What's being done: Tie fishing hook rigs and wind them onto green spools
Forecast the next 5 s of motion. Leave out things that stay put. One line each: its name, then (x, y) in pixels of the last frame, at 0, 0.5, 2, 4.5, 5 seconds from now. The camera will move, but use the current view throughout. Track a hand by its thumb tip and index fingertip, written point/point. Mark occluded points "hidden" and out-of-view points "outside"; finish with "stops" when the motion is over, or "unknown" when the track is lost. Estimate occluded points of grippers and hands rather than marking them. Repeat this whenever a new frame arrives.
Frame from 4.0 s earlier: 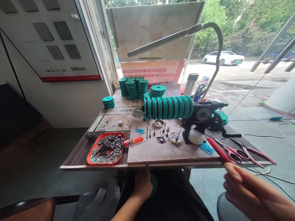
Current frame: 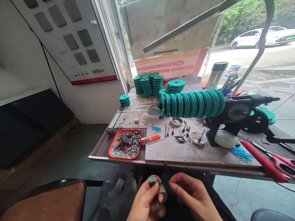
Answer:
bundle of blue line stoppers: (153, 181) (156, 187) (152, 186) hidden hidden
thin fishing line rig: (169, 182) (166, 185) (161, 191) hidden hidden
left hand: (160, 182)/(159, 184) (163, 188)/(159, 195) (157, 185)/(154, 196) unknown
right hand: (170, 182)/(169, 189) (165, 187)/(165, 196) (162, 190)/(164, 201) (167, 196)/(170, 200) unknown

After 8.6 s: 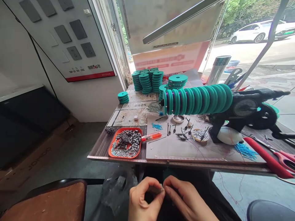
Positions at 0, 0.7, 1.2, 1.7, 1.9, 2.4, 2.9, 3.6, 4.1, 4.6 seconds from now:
thin fishing line rig: (164, 187) (164, 186) (162, 186) (165, 186) (165, 186) (164, 188) (164, 188) (165, 192) (164, 195) (164, 188)
left hand: (162, 189)/(161, 192) (159, 188)/(161, 196) (155, 184)/(156, 192) (155, 185)/(149, 167) (156, 184)/(154, 177) (161, 184)/(162, 186) (163, 187)/(163, 186) (162, 192)/(162, 195) (159, 191)/(161, 194) (156, 189)/(155, 181)
right hand: (164, 187)/(166, 198) (164, 186)/(166, 197) (164, 185)/(163, 194) (165, 183)/(167, 196) (165, 181)/(164, 194) (164, 186)/(168, 194) (164, 186)/(168, 195) (164, 189)/(169, 198) (162, 195)/(162, 197) (164, 189)/(166, 201)

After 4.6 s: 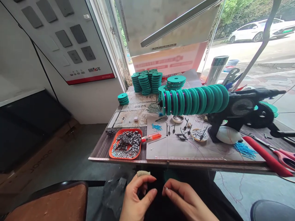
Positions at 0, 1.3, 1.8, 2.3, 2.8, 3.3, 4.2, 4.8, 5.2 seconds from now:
left hand: (156, 189)/(155, 181) (160, 189)/(158, 198) (159, 187)/(160, 196) (156, 184)/(157, 193) (164, 190)/(164, 200) (164, 188)/(165, 199) (163, 189)/(163, 200) (165, 189)/(164, 197) (163, 187)/(162, 194)
right hand: (164, 189)/(166, 202) (165, 184)/(167, 195) (165, 185)/(166, 197) (164, 193)/(164, 198) (167, 183)/(167, 190) (166, 183)/(163, 193) (164, 184)/(165, 195) (164, 186)/(166, 194) (164, 185)/(162, 192)

